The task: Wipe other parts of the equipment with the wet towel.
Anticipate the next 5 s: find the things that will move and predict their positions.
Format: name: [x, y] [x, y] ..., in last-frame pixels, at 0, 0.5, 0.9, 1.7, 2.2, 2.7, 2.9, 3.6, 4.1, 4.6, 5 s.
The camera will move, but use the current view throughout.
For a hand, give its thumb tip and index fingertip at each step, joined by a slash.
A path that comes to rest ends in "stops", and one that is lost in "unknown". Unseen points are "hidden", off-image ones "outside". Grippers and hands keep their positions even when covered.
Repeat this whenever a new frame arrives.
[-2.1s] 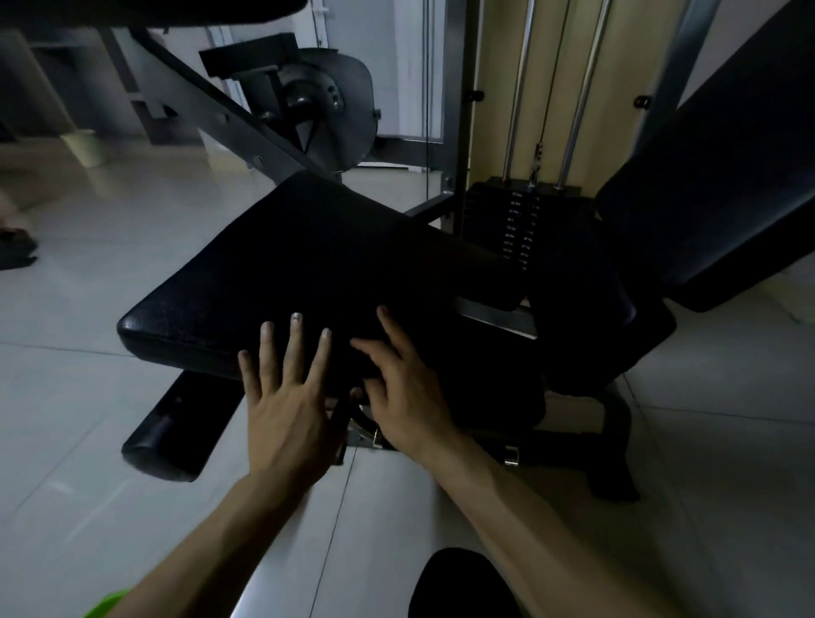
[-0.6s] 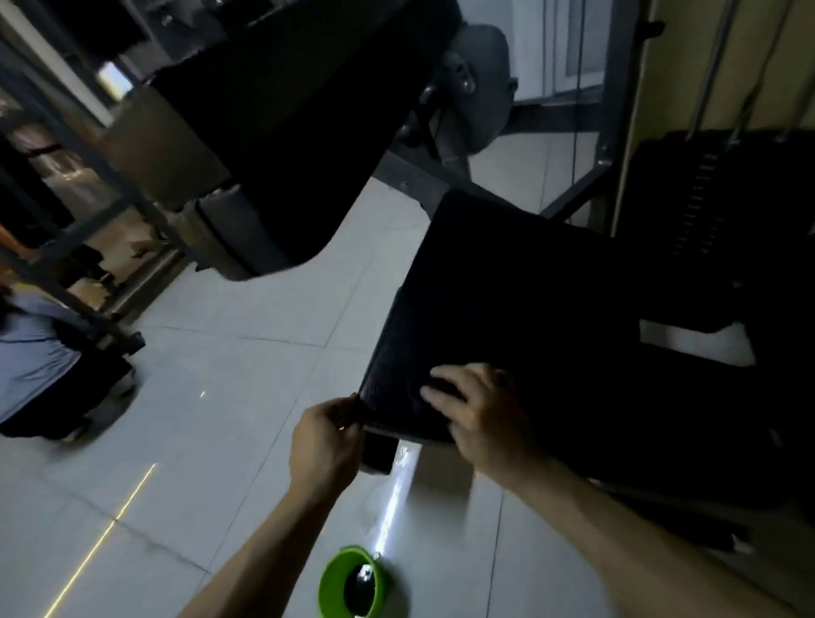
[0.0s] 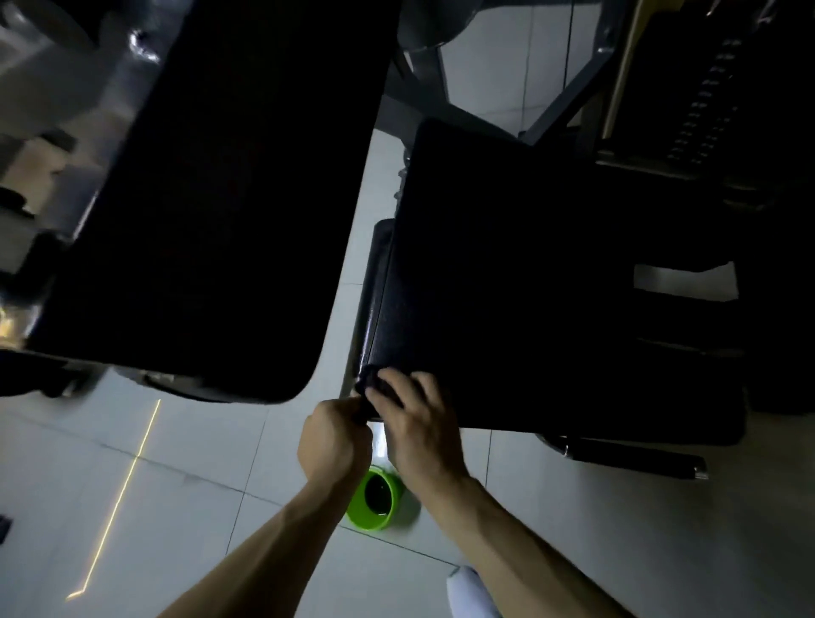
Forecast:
small dark towel: [377, 382] [385, 356] [435, 264] [415, 403] [450, 341] [478, 310] [521, 415] [578, 321] [599, 346] [639, 380] [667, 415]
left hand: [352, 418]/[383, 399] [355, 415]/[371, 396] [404, 413]/[375, 389] [398, 422]/[349, 387] [468, 416]/[411, 361] [455, 423]/[408, 362] [453, 432]/[409, 364] [527, 411]/[495, 355] [528, 415]/[494, 360] [578, 411]/[545, 348] [599, 431]/[579, 360]
right hand: [391, 405]/[370, 383] [403, 363]/[378, 352] [440, 282]/[421, 262] [427, 408]/[401, 409] [466, 360]/[437, 346] [493, 337]/[468, 317] [548, 428]/[513, 423] [585, 339]/[555, 318] [615, 369]/[578, 356] [650, 402]/[614, 389] [687, 441]/[650, 430]

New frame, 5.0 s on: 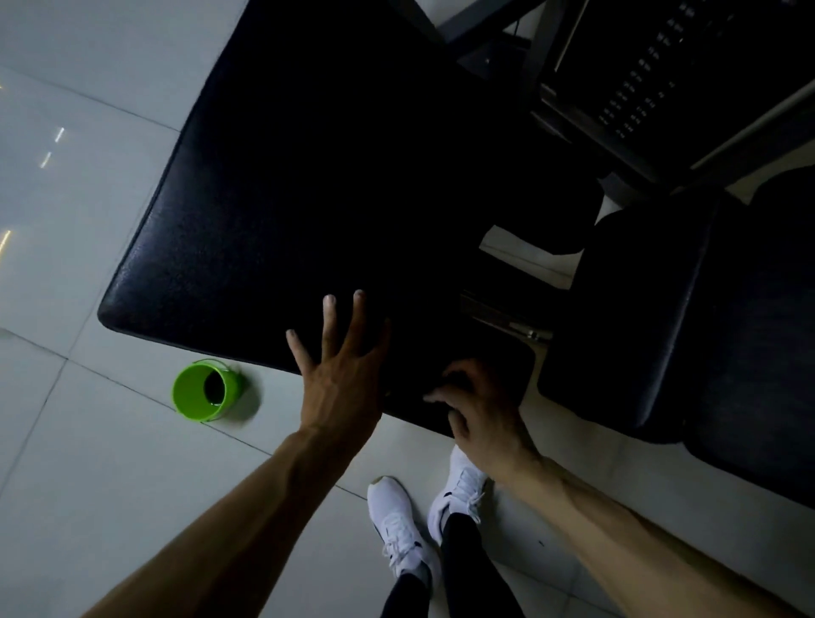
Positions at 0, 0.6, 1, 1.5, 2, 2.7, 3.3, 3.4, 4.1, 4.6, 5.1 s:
small dark towel: [451, 385] [494, 350] [492, 386] [508, 365] [519, 350] [519, 413] [467, 338] [393, 331] [382, 310] [363, 275] [349, 176]
left hand: [384, 387]/[387, 315] [396, 379]/[391, 310] [428, 390]/[447, 320] [433, 398]/[447, 322] [422, 398]/[445, 322] [424, 397]/[444, 322] [346, 369]/[353, 302] [326, 369]/[344, 300] [328, 323]/[254, 253] [296, 304]/[203, 242] [279, 271]/[150, 201]
right hand: [458, 411]/[428, 396] [494, 361]/[476, 337] [491, 404]/[476, 377] [505, 384]/[497, 351] [519, 367]/[521, 331] [512, 423]/[526, 407] [461, 342]/[466, 326] [385, 330]/[397, 299] [391, 342]/[363, 301] [358, 296]/[352, 253] [365, 188]/[342, 155]

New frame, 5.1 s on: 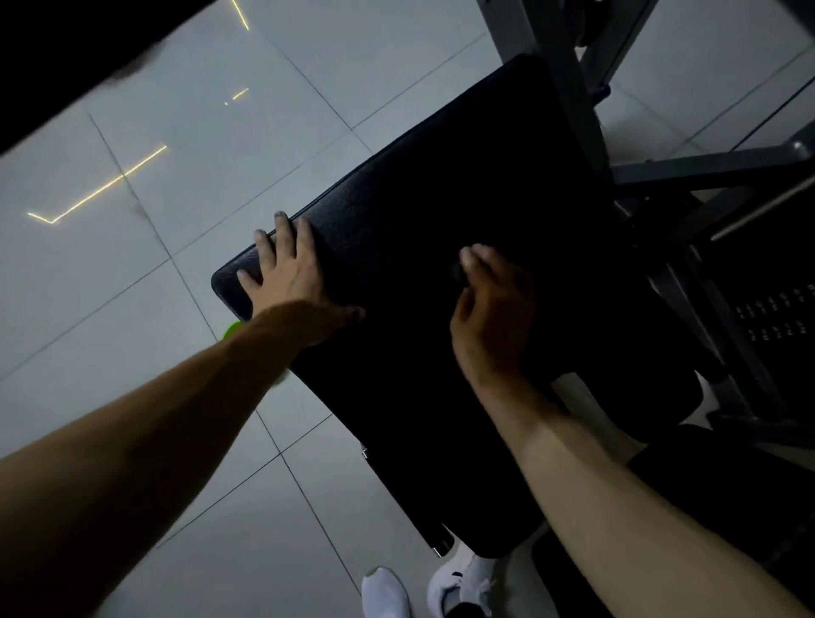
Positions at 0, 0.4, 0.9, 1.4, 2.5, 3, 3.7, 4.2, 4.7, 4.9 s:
small dark towel: [465, 270] [448, 243] [410, 244] [364, 204] [495, 192] [543, 250] [546, 329] [522, 234] [507, 176] [458, 185]
left hand: [363, 314]/[300, 212] [364, 313]/[304, 218] [352, 296]/[302, 219] [350, 296]/[292, 218] [348, 293]/[305, 207] [404, 314]/[371, 239] [445, 311]/[429, 241] [443, 227]/[419, 149] [445, 230]/[417, 130] [439, 219]/[416, 128]
right hand: [473, 288]/[469, 249] [464, 260]/[447, 224] [429, 261]/[406, 229] [394, 236]/[366, 210] [496, 221]/[491, 179] [540, 271]/[538, 232] [529, 348]/[526, 311] [508, 263]/[514, 217] [501, 198]/[498, 164] [468, 209]/[442, 188]

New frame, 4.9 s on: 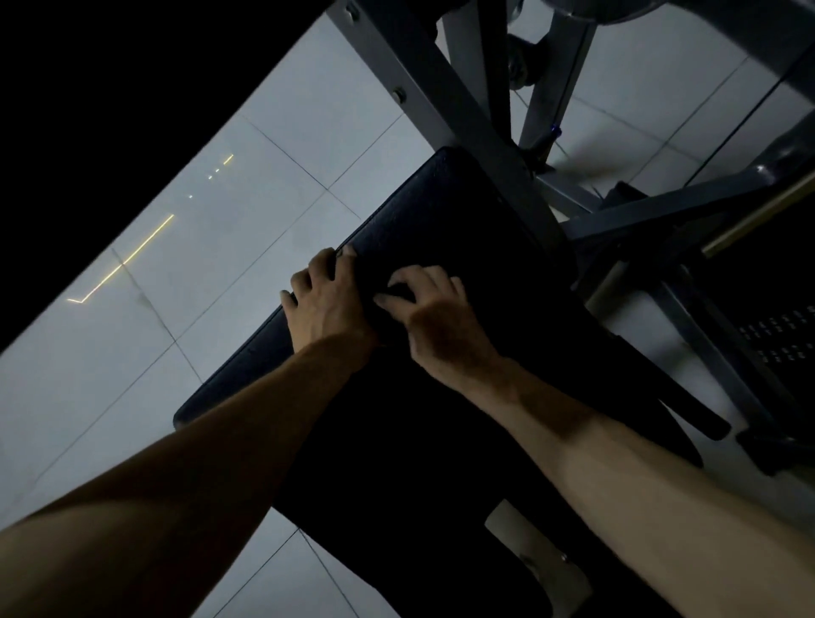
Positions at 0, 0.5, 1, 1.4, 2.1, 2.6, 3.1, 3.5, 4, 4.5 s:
small dark towel: [396, 292] [391, 231] [404, 189] [396, 231] [480, 197] [524, 242] [552, 306] [543, 211] [585, 279] [601, 307]
left hand: [386, 323]/[347, 241] [394, 340]/[349, 248] [398, 340]/[350, 247] [427, 313]/[363, 231] [441, 328]/[437, 228] [425, 324]/[444, 232] [427, 323]/[444, 236] [519, 315]/[470, 212] [556, 263]/[468, 216] [553, 332]/[464, 213]
right hand: [409, 315]/[381, 297] [405, 253]/[384, 241] [420, 210]/[397, 188] [401, 258]/[388, 238] [486, 223]/[491, 187] [534, 267]/[531, 231] [554, 333]/[552, 294] [538, 221]/[545, 192] [576, 288]/[567, 283] [603, 312]/[590, 316]

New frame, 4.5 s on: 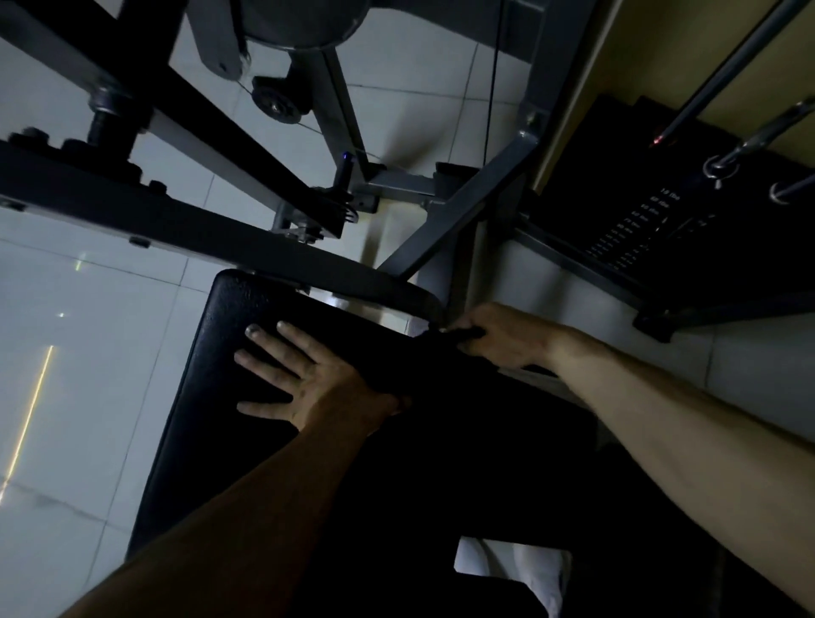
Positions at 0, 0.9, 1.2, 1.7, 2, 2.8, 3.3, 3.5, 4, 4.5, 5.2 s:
small dark towel: [450, 338] [490, 353] [568, 387] [591, 400] [587, 416] [535, 451] [480, 387] [410, 426] [330, 398] [237, 404] [181, 542]
left hand: [418, 388]/[274, 327] [550, 456]/[447, 361] [544, 437]/[439, 358] [545, 431]/[439, 358] [528, 443]/[440, 360] [450, 500]/[412, 425] [344, 510]/[250, 446] [315, 511]/[215, 457] [302, 550]/[184, 473] [304, 536]/[177, 475] outside/[140, 580]
right hand: [453, 341]/[445, 350] [488, 358]/[477, 358] [569, 391]/[558, 388] [579, 397]/[585, 406] [593, 431]/[592, 407] [525, 466]/[516, 429] [481, 397]/[473, 364] [412, 447]/[396, 408] [349, 421]/[329, 386] [256, 422]/[222, 389] [217, 556]/[163, 538]

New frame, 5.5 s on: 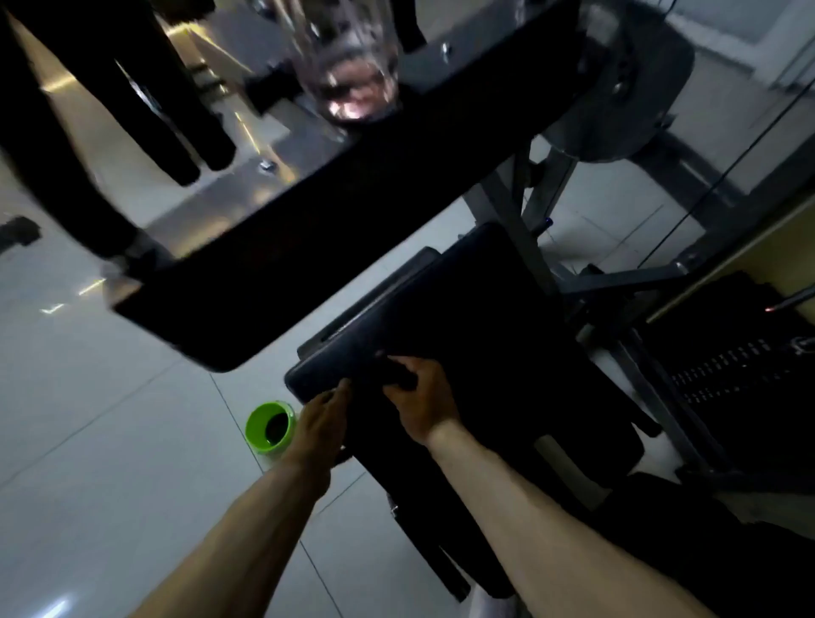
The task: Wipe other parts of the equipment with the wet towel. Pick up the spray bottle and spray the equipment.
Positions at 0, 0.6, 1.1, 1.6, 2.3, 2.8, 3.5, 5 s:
small dark towel: [388, 373] outside [79, 30] outside outside [243, 571] [320, 532] [371, 508]
clear spray bottle with white and red nozzle: [344, 51] [344, 51] [344, 51] [344, 51] [279, 129] outside outside [308, 592]
left hand: [350, 385]/[362, 397] outside/[35, 349] unknown
right hand: [387, 384]/[380, 365] outside outside outside unknown

